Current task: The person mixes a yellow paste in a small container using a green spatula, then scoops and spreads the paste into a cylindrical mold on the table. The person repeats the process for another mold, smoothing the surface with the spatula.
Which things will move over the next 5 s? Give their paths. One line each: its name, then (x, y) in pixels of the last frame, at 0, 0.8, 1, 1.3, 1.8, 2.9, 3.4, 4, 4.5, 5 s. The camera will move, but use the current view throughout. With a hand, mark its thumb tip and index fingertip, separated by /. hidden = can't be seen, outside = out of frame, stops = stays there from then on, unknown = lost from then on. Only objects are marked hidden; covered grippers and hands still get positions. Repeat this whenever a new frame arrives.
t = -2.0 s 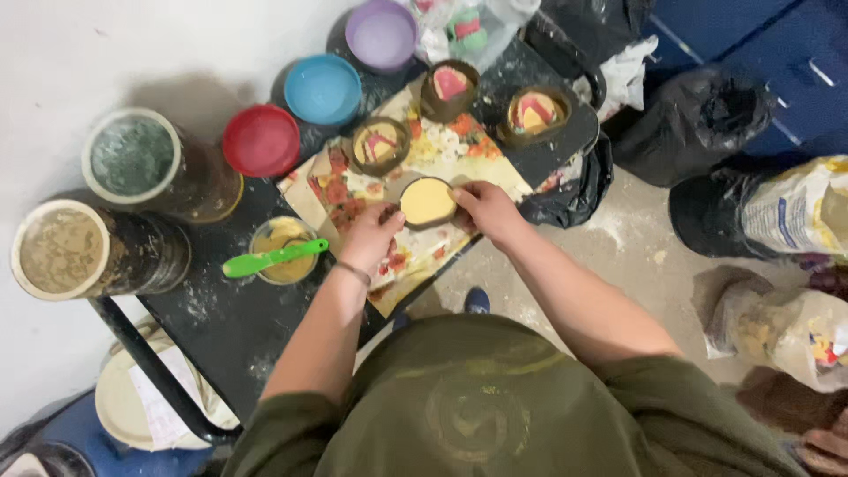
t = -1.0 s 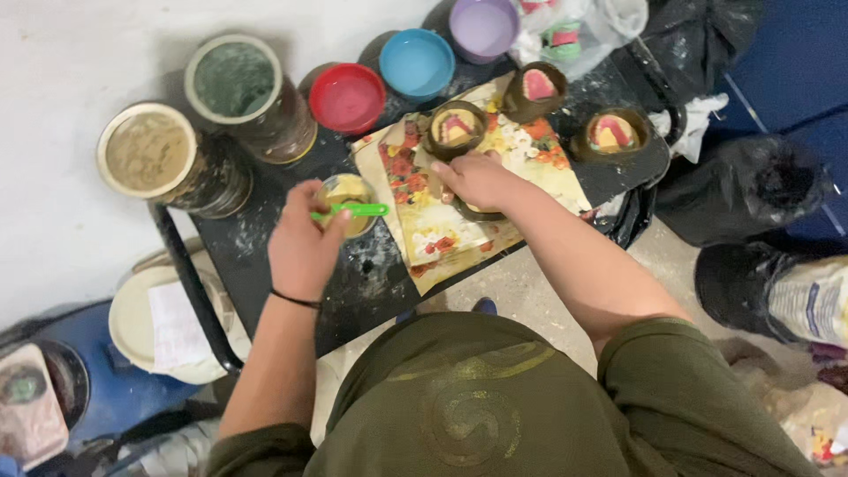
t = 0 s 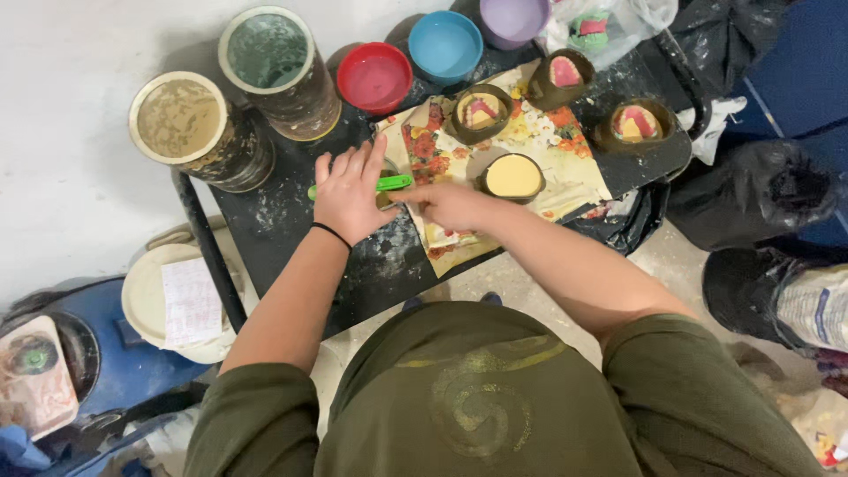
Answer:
left hand: (395, 212)/(382, 135) (403, 218)/(382, 136) (406, 221)/(377, 135) (399, 201)/(378, 133) (416, 219)/(387, 135) (487, 174)/(479, 174) (487, 176)/(480, 178) (487, 177)/(480, 178) stops
right hand: (428, 205)/(396, 194) (537, 180)/(528, 160) (419, 206)/(396, 190) (424, 240)/(395, 206) (464, 230)/(449, 217) (541, 177)/(538, 178) (547, 178)/(542, 181) stops

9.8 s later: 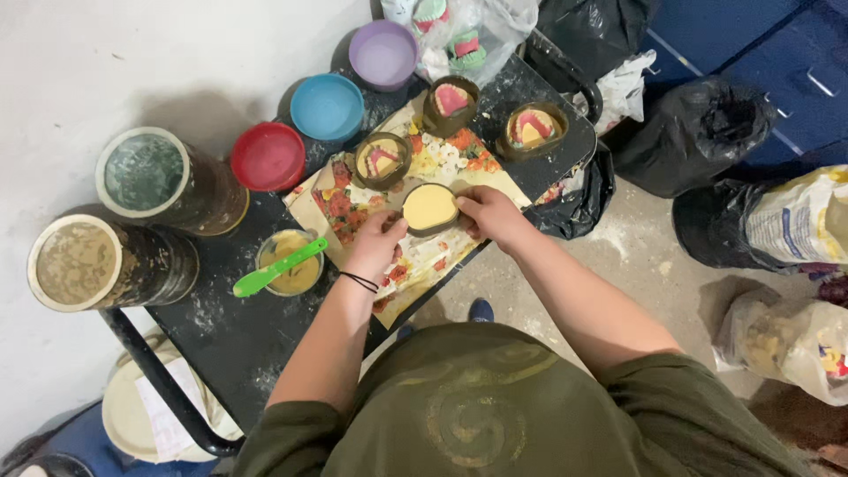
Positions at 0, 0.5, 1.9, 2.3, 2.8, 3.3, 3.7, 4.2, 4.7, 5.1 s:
metal mold filled with yellow paste: (429, 209) (430, 210) (430, 214) (416, 223) stops
left hand: (403, 219)/(397, 216) (404, 220)/(400, 218) (401, 225)/(387, 219) (309, 252)/(281, 234) (324, 303)/(260, 227) (313, 285)/(273, 226) (320, 281)/(279, 225) (320, 279)/(280, 224) (330, 280)/(271, 225) (308, 274)/(270, 225)
right hand: (459, 200)/(459, 199) (459, 201)/(459, 200) (459, 200)/(462, 198) (405, 182)/(435, 190) (309, 280)/(299, 280) (331, 275)/(308, 278) (392, 255)/(384, 254) (484, 223)/(464, 225) (331, 292)/(301, 274) (338, 293)/(298, 271)

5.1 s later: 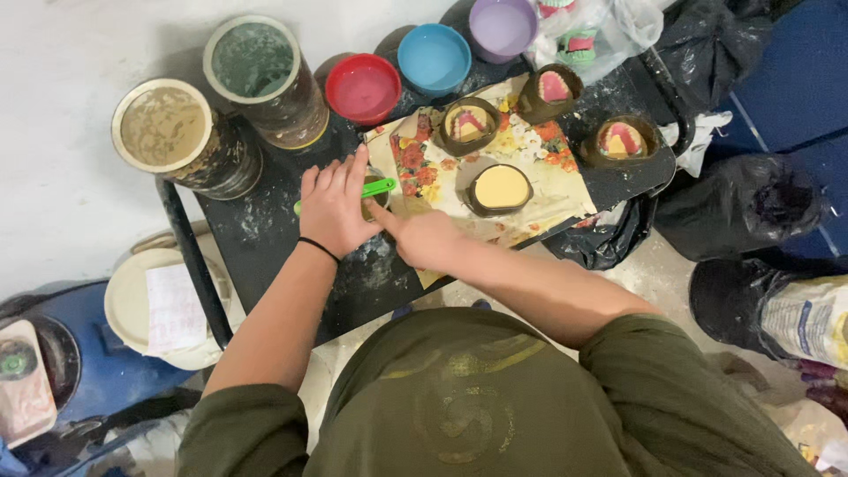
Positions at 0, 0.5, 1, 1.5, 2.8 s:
metal mold filled with yellow paste: (501, 189) (501, 189) (500, 191) (640, 77) (634, 60)
left hand: (377, 208)/(364, 146) (402, 229)/(369, 148) (465, 278)/(430, 194) (487, 285)/(461, 206) (501, 265)/(468, 193)
right hand: (400, 235)/(370, 201) (502, 230)/(479, 150) (506, 221)/(488, 169) (630, 122)/(641, 45) (552, 108)/(545, 61)

